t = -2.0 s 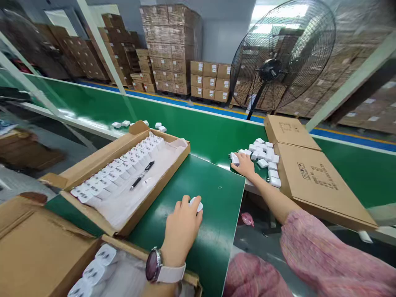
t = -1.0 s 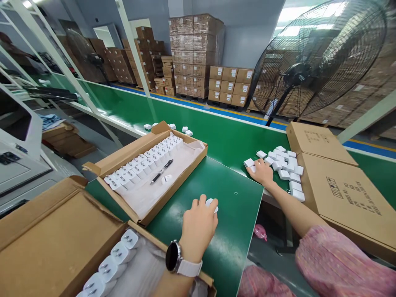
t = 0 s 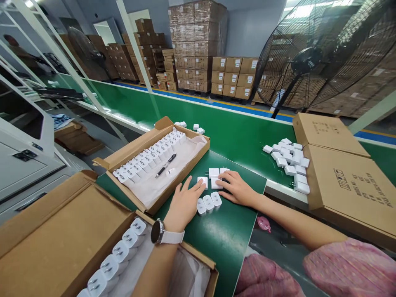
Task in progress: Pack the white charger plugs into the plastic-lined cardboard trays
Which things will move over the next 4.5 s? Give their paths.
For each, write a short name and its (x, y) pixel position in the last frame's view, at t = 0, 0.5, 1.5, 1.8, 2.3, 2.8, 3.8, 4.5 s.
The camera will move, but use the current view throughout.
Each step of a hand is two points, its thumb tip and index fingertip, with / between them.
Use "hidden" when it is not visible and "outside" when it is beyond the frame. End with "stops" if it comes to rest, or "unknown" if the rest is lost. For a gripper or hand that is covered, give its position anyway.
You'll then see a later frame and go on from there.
row of white charger plugs: (209, 202) (209, 202) (209, 202) (217, 203) (182, 227) (142, 256) (137, 256) (137, 256)
bunch of three white charger plugs: (217, 177) (223, 178) (235, 187) (229, 196) (228, 199) (228, 199) (229, 194) (186, 235)
left hand: (189, 196)/(205, 185) (188, 200)/(190, 194) (215, 214)/(209, 192) (219, 212)/(212, 200) unknown
right hand: (221, 193)/(217, 186) (228, 192)/(222, 185) (234, 197)/(230, 186) (229, 207)/(217, 190) outside outside (241, 201)/(229, 185) (225, 268)/(212, 257)

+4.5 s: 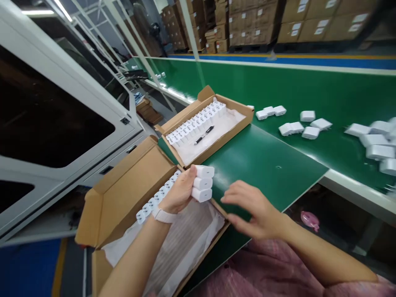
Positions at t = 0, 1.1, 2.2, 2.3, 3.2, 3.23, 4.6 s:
bunch of three white charger plugs: (203, 183) (157, 210) hidden hidden hidden hidden hidden
stack of white charger plugs: hidden hidden (247, 160) (241, 170) (237, 169) (236, 169) (231, 167)
left hand: (196, 164)/(208, 172) (229, 168)/(228, 156) (245, 185)/(237, 151) (245, 191)/(241, 154) (238, 182)/(245, 157) (238, 182)/(246, 158) (238, 179)/(234, 166)
right hand: (231, 215)/(221, 205) (235, 184)/(228, 170) (254, 173)/(246, 159) (247, 185)/(237, 164) (256, 176)/(244, 166) (256, 176)/(243, 165) (278, 164)/(264, 150)

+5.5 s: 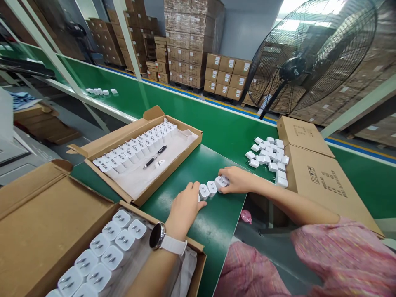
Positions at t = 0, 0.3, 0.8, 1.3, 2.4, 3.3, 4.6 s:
stack of white charger plugs: (206, 190) (206, 190) (206, 190) (206, 190) (206, 190) (183, 190) outside
handful of white charger plugs: hidden hidden (262, 163) (230, 164) (216, 171) (215, 190) (215, 190)
left hand: (203, 203)/(200, 193) (203, 200)/(196, 187) (203, 199)/(196, 186) (201, 202)/(196, 189) (196, 205)/(188, 181) (165, 165)/(183, 175) outside
right hand: (221, 191)/(219, 181) (227, 179)/(220, 164) (264, 171)/(254, 157) (236, 176)/(225, 165) (220, 173)/(213, 166) (242, 172)/(240, 169) outside

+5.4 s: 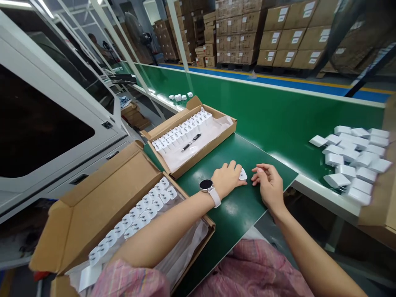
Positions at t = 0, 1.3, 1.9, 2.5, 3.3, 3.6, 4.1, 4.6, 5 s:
handful of white charger plugs: (241, 174) (93, 283) (92, 267) hidden hidden hidden hidden hidden hidden
group of white charger plugs: hidden hidden hidden hidden (343, 176) (349, 177) (330, 152) (230, 185) (224, 186)
left hand: (248, 184)/(239, 172) (98, 283)/(88, 283) (83, 239)/(80, 239) (229, 199)/(233, 198) (227, 199)/(229, 197) (227, 198)/(229, 197) (228, 199)/(229, 200) (213, 191)/(219, 174) (212, 196)/(215, 193)
right hand: (259, 169)/(257, 167) (252, 180)/(256, 173) unknown

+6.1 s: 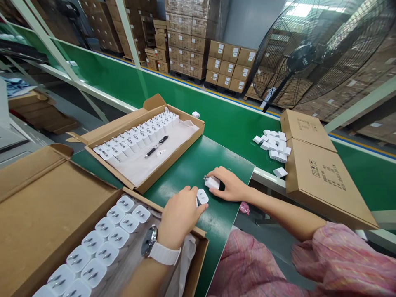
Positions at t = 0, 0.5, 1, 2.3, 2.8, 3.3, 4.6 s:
group of white charger plugs: (202, 196) (203, 198) (194, 185) stops
white charger plug: (280, 172) (277, 170) (239, 182) (204, 178) stops
cluster of white charger plugs: hidden hidden hidden (261, 136) (256, 137) (254, 147) (190, 169)
left hand: (203, 203)/(198, 199) (200, 205)/(199, 194) (199, 210)/(203, 199) (193, 195)/(187, 178) (192, 197)/(187, 180) (192, 197)/(187, 180) (190, 196)/(184, 182)
right hand: (210, 192)/(205, 181) (271, 165)/(269, 161) (240, 190)/(232, 180) (218, 162)/(209, 152) (249, 138)/(258, 135) (248, 149)/(252, 147) (209, 160)/(208, 146)

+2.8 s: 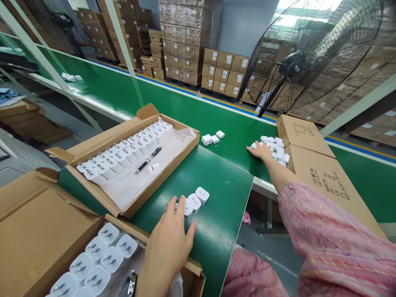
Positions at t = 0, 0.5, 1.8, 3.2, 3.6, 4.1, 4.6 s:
group of white charger plugs: (191, 203) (191, 203) (191, 203) (191, 203) (193, 209) (147, 250) hidden
white charger plug: (202, 195) (202, 195) (202, 195) (202, 195) (195, 207) (151, 286) hidden
cluster of white charger plugs: (256, 146) (253, 156) (186, 187) stops
white charger plug: hidden hidden (210, 167) (211, 187) (206, 198) (211, 199) (216, 208)
left hand: (189, 220)/(183, 198) (189, 219)/(184, 199) (187, 219)/(180, 201) (190, 219)/(184, 200) (200, 216)/(192, 205) (106, 229)/(153, 221) unknown
right hand: (248, 147)/(257, 143) (248, 158)/(252, 155) (207, 173)/(206, 159) (213, 197)/(204, 185) (205, 206)/(197, 195) (208, 205)/(200, 195) (214, 216)/(205, 204)

